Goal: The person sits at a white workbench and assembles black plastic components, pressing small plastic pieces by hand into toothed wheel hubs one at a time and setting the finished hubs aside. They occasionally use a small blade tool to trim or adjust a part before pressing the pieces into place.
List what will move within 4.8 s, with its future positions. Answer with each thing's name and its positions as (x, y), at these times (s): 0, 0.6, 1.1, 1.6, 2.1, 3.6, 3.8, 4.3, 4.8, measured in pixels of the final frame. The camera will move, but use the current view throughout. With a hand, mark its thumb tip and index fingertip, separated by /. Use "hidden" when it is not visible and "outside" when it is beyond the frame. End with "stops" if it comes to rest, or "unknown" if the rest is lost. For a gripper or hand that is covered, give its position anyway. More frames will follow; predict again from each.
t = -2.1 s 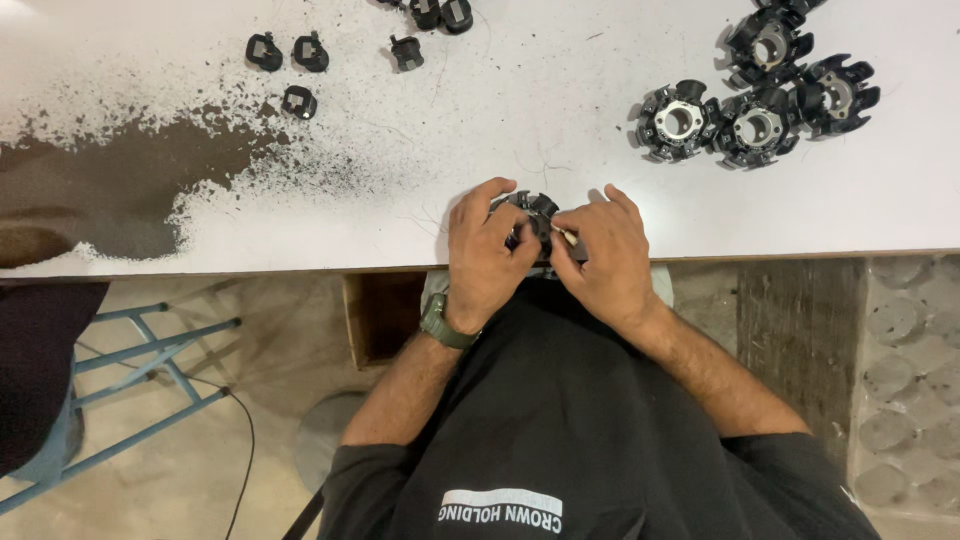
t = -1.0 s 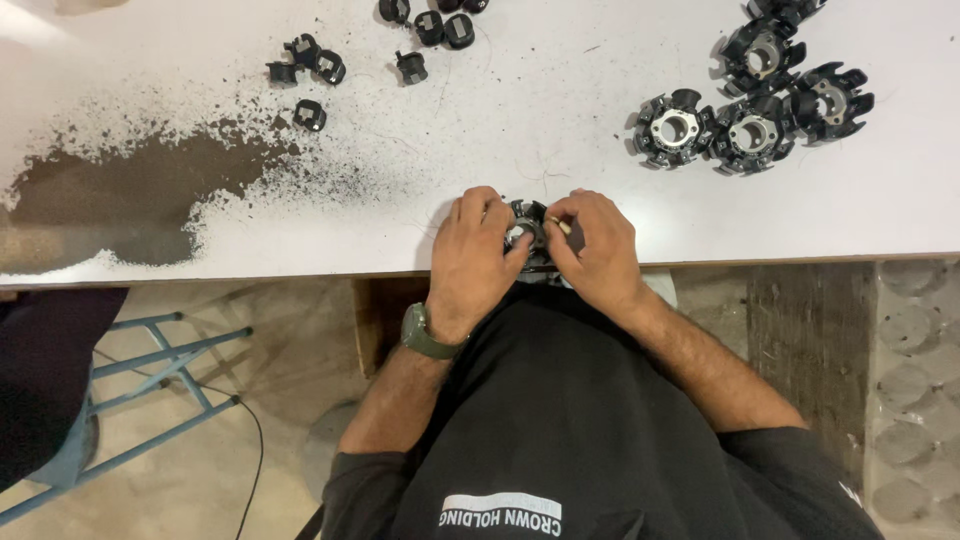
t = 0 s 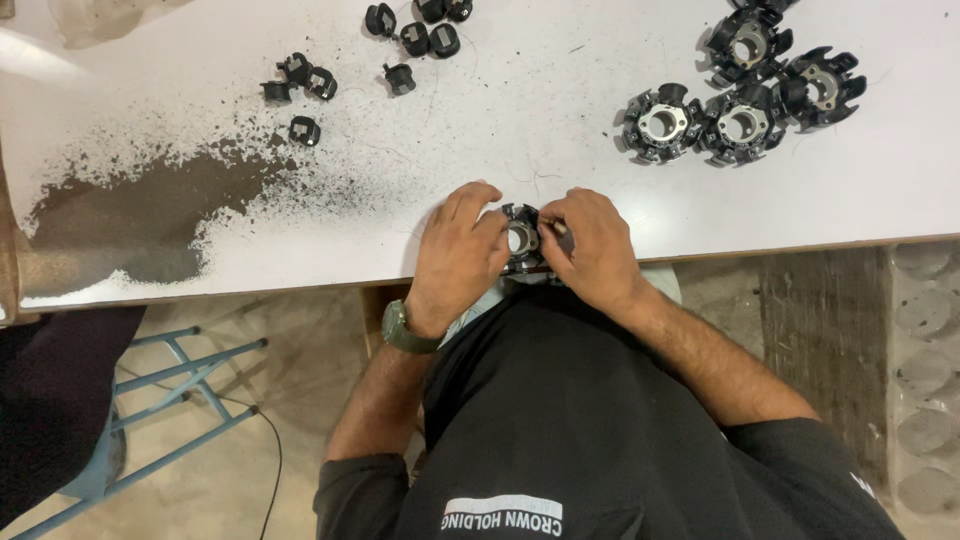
black toothed wheel hub: (518, 239) (520, 242) (519, 242) (521, 241) (521, 242) (676, 115) (755, 130) (689, 153) (678, 129)
black toothed wheel hub: (742, 125) (742, 125) (742, 125) (742, 125) (742, 125) (742, 125) (742, 125) (687, 171) (677, 146)
black toothed wheel hub: (821, 87) (821, 87) (821, 87) (821, 87) (821, 87) (864, 1) outside (734, 36) outside
small blade with pale taped grip: (557, 226) (555, 224) (550, 245) (551, 244) (543, 247) (638, 214) stops
left hand: (503, 235)/(500, 225) (512, 239)/(506, 231) (506, 230)/(505, 216) (508, 231)/(504, 220) (503, 239)/(499, 233) (696, 165)/(713, 65) (764, 183)/(806, 96) (679, 197)/(732, 127) (687, 172)/(726, 81)
right hand: (545, 230)/(548, 216) (543, 229)/(546, 217) (537, 248)/(540, 235) (538, 249)/(538, 232) (533, 246)/(534, 234) (801, 70)/(850, 30) (752, 49)/(779, 1) (678, 89)/(717, 60) outside

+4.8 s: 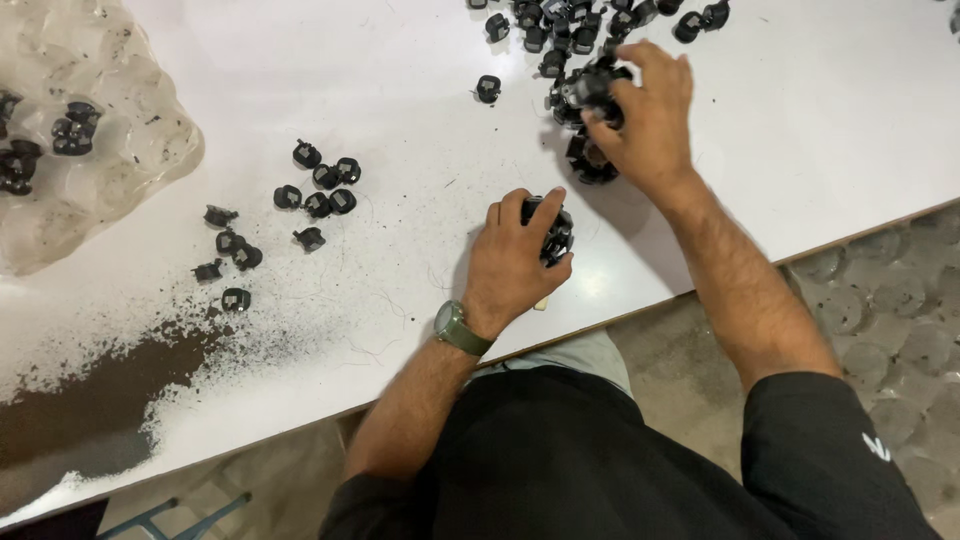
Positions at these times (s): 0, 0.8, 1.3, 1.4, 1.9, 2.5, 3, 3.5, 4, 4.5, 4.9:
black toothed wheel hub: (542, 229) (540, 225) (535, 230) (575, 205) hidden hidden hidden hidden hidden hidden hidden
black toothed wheel hub: (546, 241) (545, 237) (539, 241) (580, 216) hidden hidden hidden hidden hidden hidden hidden
black toothed wheel hub: (597, 93) (604, 98) (661, 158) (711, 157) hidden hidden hidden hidden hidden hidden hidden
black toothed wheel hub: (593, 154) (584, 108) (641, 173) (686, 171) hidden hidden hidden hidden hidden hidden hidden
small blade with pale taped grip: (540, 303) (540, 303) (540, 303) (540, 303) (540, 303) (524, 252) (402, 260) (427, 286) (328, 393) (521, 261) (498, 305)
small black plastic piece: (219, 216) (219, 216) (219, 216) (219, 216) (219, 216) (219, 216) (219, 216) (219, 216) (213, 239) (413, 291) (405, 264)
left hand: (563, 258)/(560, 190) (566, 253)/(556, 177) (537, 272)/(537, 197) (573, 246)/(585, 166) (450, 235)/(429, 205) (338, 223)/(272, 192) (429, 367)/(405, 320) (294, 291)/(206, 239) (263, 235)/(246, 214) (450, 311)/(449, 278) (431, 341)/(411, 337)
right hand: (585, 115)/(601, 91) (578, 139)/(602, 100) (631, 201)/(656, 161) (675, 195)/(708, 155) (563, 311)/(556, 287) (536, 257)/(537, 244) (405, 255)/(401, 236) (436, 284)/(437, 293) (327, 385)/(323, 372) (535, 263)/(536, 251) (514, 314)/(515, 298)

